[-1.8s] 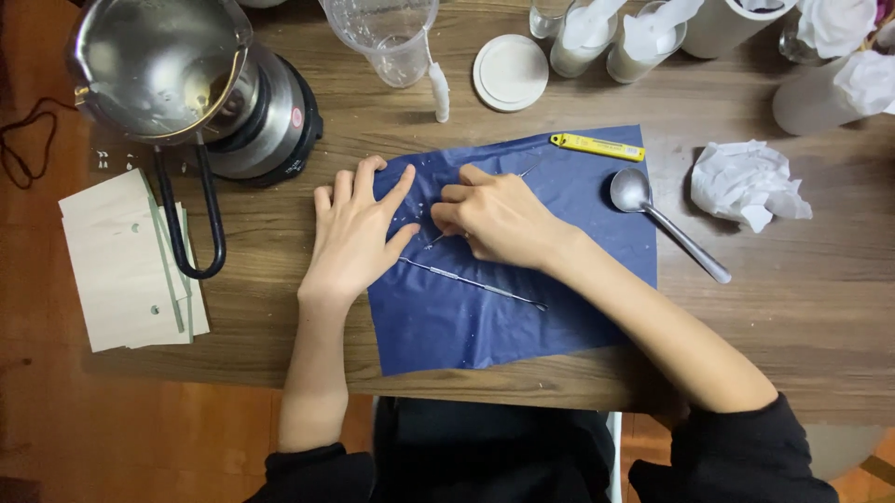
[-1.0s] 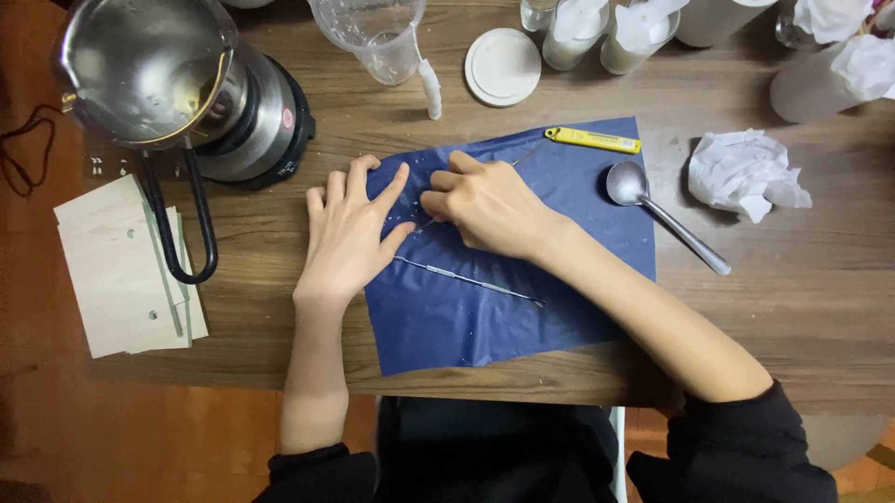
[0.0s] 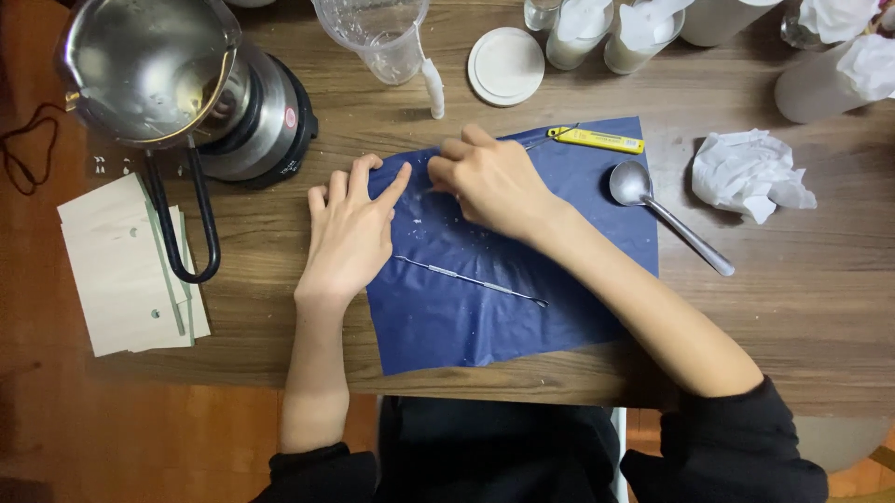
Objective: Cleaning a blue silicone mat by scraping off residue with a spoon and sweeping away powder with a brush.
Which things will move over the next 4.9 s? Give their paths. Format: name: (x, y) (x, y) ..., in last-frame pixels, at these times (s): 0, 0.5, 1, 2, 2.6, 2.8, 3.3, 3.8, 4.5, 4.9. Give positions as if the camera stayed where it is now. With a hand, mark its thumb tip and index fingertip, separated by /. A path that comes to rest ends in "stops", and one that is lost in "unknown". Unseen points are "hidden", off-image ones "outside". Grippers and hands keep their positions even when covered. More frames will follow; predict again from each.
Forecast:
thin metal scraping pick: (503, 158) (483, 175) (638, 206) (613, 249) (616, 240) (620, 244) (614, 248) (612, 250) (609, 253) (605, 255)
left hand: (387, 216)/(405, 175) (397, 205)/(406, 174) (472, 228)/(475, 176) (510, 268)/(497, 183) (514, 267)/(521, 199) stops
right hand: (435, 181)/(447, 184) (435, 196)/(441, 197) (575, 203)/(584, 202) (551, 241)/(557, 239) (558, 232)/(565, 238) (558, 226)/(564, 244) (554, 230)/(562, 248) (555, 235)/(560, 251) (551, 241)/(556, 256) (545, 245)/(549, 257)

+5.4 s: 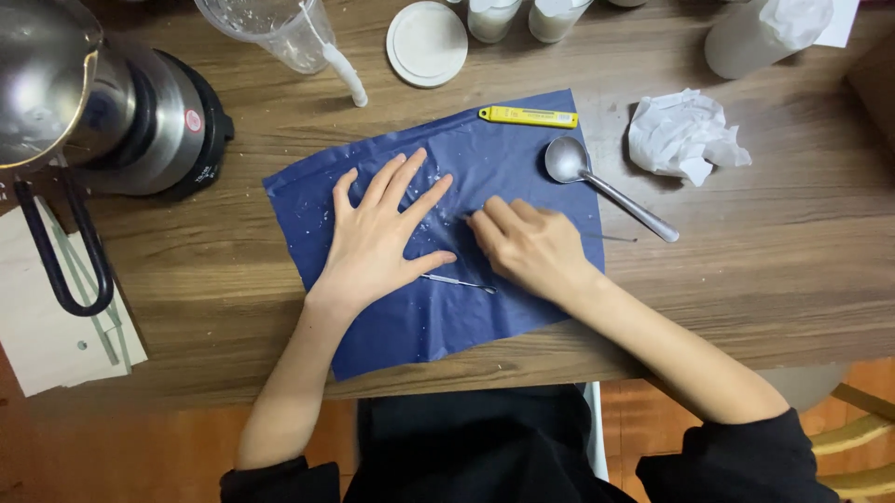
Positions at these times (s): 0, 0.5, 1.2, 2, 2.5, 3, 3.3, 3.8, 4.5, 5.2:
thin metal scraping pick: (547, 229) (546, 224) (552, 219) (545, 209) (543, 222) (514, 246) (525, 230) (513, 240) stops
right hand: (484, 223)/(492, 237) (485, 218)/(494, 229) (489, 217)/(494, 216) (488, 198)/(494, 208) (481, 211)/(487, 220) (460, 237)/(468, 248) (464, 217)/(474, 229) (457, 238)/(465, 248) (457, 231)/(470, 239) (450, 246)/(461, 251)

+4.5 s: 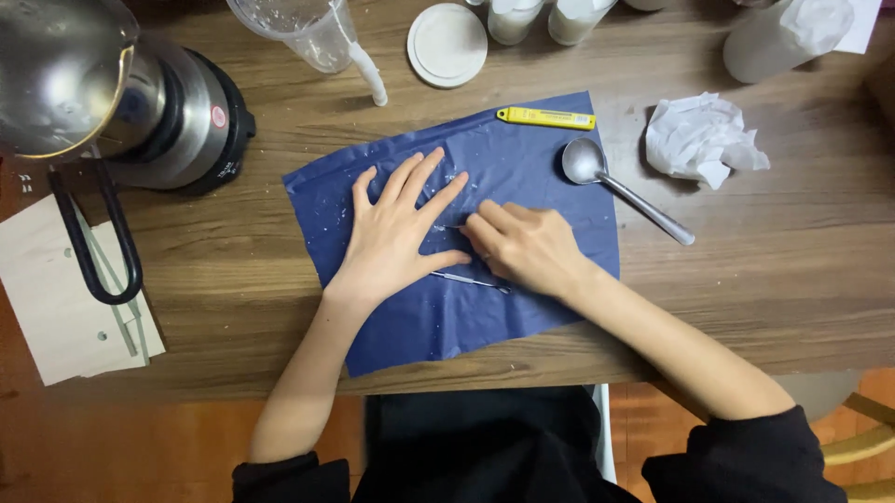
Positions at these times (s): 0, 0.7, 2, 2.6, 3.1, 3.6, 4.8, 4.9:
thin metal scraping pick: (526, 229) (529, 235) (525, 238) (534, 207) (543, 234) (533, 244) (574, 219) (564, 242)
left hand: (463, 259)/(466, 177) (460, 260)/(465, 179) (425, 258)/(427, 174) (428, 259)/(428, 173) (426, 259)/(430, 172) (425, 258)/(428, 174) (467, 262)/(466, 181) (462, 261)/(466, 180)
right hand: (474, 229)/(487, 238) (467, 244)/(478, 249) (461, 232)/(470, 243) (475, 199)/(487, 213) (479, 225)/(488, 237) (470, 239)/(482, 252) (510, 214)/(523, 217) (498, 245)/(506, 250)

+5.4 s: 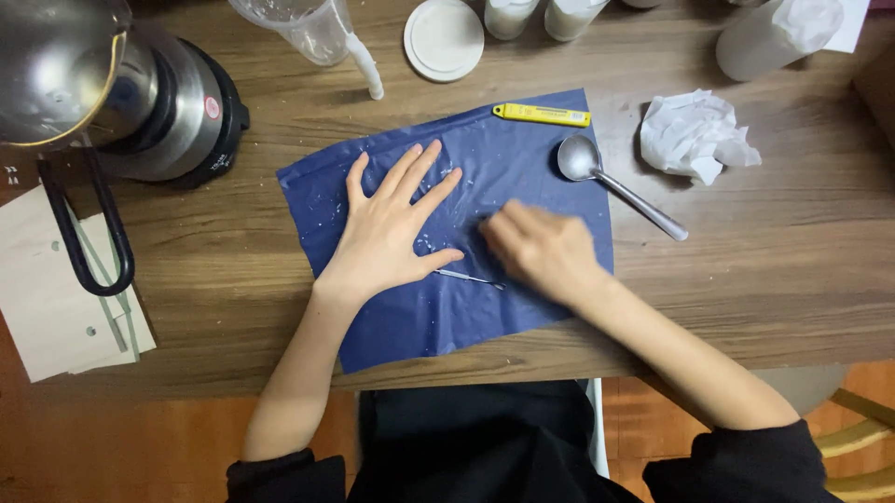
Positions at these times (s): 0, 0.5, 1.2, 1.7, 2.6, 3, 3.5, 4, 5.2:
thin metal scraping pick: (558, 231) (547, 243) (557, 220) (593, 196) (588, 229) (628, 200) (700, 255) (683, 262) (564, 247)
blue silicone mat: (456, 229) (456, 229) (456, 229) (456, 229) (456, 229) (456, 229) (456, 229) (451, 232) (440, 241)
left hand: (459, 257)/(460, 175) (457, 257)/(460, 174) (459, 258)/(460, 175) (459, 258)/(458, 176) (459, 257)/(458, 175) (465, 254)/(463, 177) (464, 196)/(459, 208) (456, 206)/(460, 203) (463, 236)/(459, 241)
right hand: (492, 233)/(503, 239) (482, 244)/(493, 249) (490, 213)/(503, 222) (528, 192)/(543, 192) (522, 219)/(540, 229) (559, 197)/(574, 204) (642, 234)/(652, 236) (627, 250)/(633, 261) (495, 238)/(497, 243)

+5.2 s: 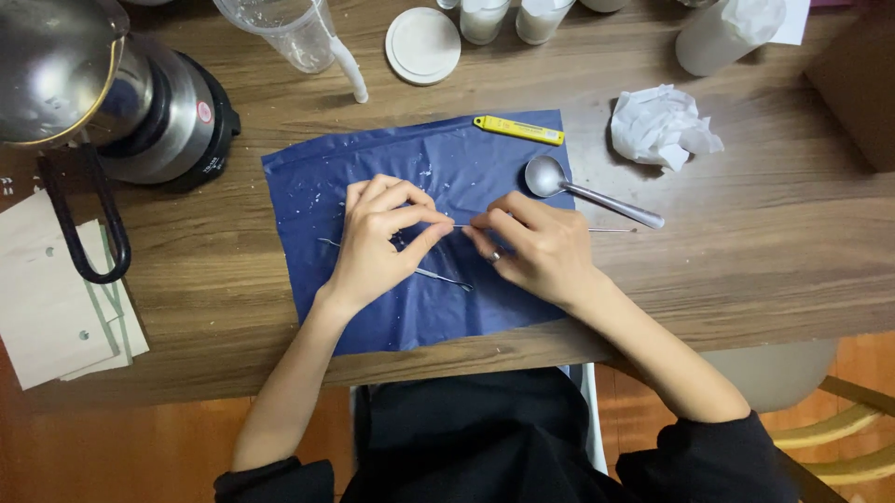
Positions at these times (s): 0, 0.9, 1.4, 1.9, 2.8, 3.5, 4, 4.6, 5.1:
thin metal scraping pick: (543, 228) (491, 268) (512, 267) (645, 246) (646, 254) (512, 251) (531, 249) (524, 222) (519, 230)
double-ended metal carving spatula: (396, 264) (396, 264) (425, 253) (536, 195) (648, 177) stops
left hand: (447, 222)/(443, 227) (397, 197)/(405, 189) (371, 171)/(371, 183) (387, 186)/(384, 197) (384, 219)/(381, 183) (419, 267)/(379, 168) (426, 233)/(382, 157) (428, 232)/(380, 155) (419, 229)/(377, 155)
right hand: (478, 223)/(479, 227) (438, 277)/(451, 271) (487, 255)/(484, 251) (596, 221)/(605, 209) (608, 217)/(611, 233) (457, 255)/(480, 259) (457, 255)/(487, 260) (463, 238)/(481, 239) (446, 254)/(471, 249)

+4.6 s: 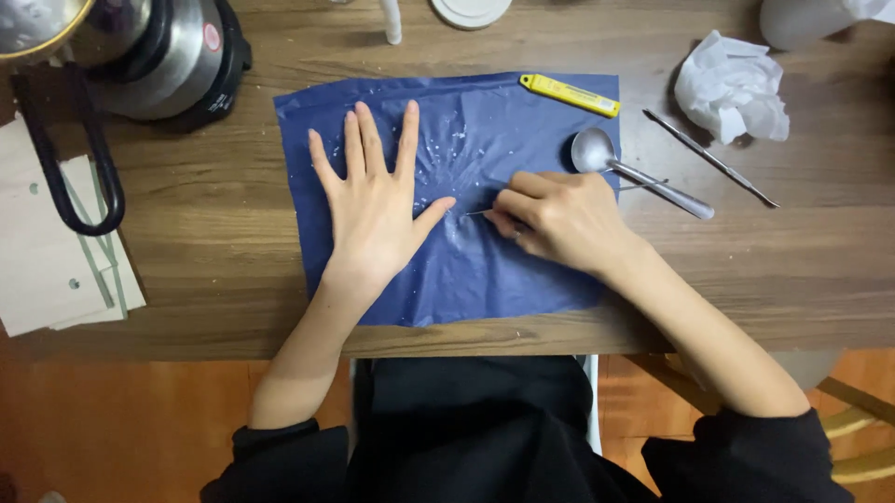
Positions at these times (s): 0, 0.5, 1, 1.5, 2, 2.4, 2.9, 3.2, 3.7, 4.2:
thin metal scraping pick: (565, 197) (558, 206) (544, 228) (556, 218) (553, 216) (548, 223) (544, 222) (541, 222) (541, 220) (533, 221)
right hand: (494, 208)/(514, 212) (473, 225)/(501, 221) (477, 250)/(500, 250) (475, 238)/(510, 238) (480, 232)/(509, 235) (477, 245)/(508, 245) (478, 243)/(504, 244) (477, 247)/(503, 246) (471, 245)/(501, 241) (463, 247)/(487, 240)

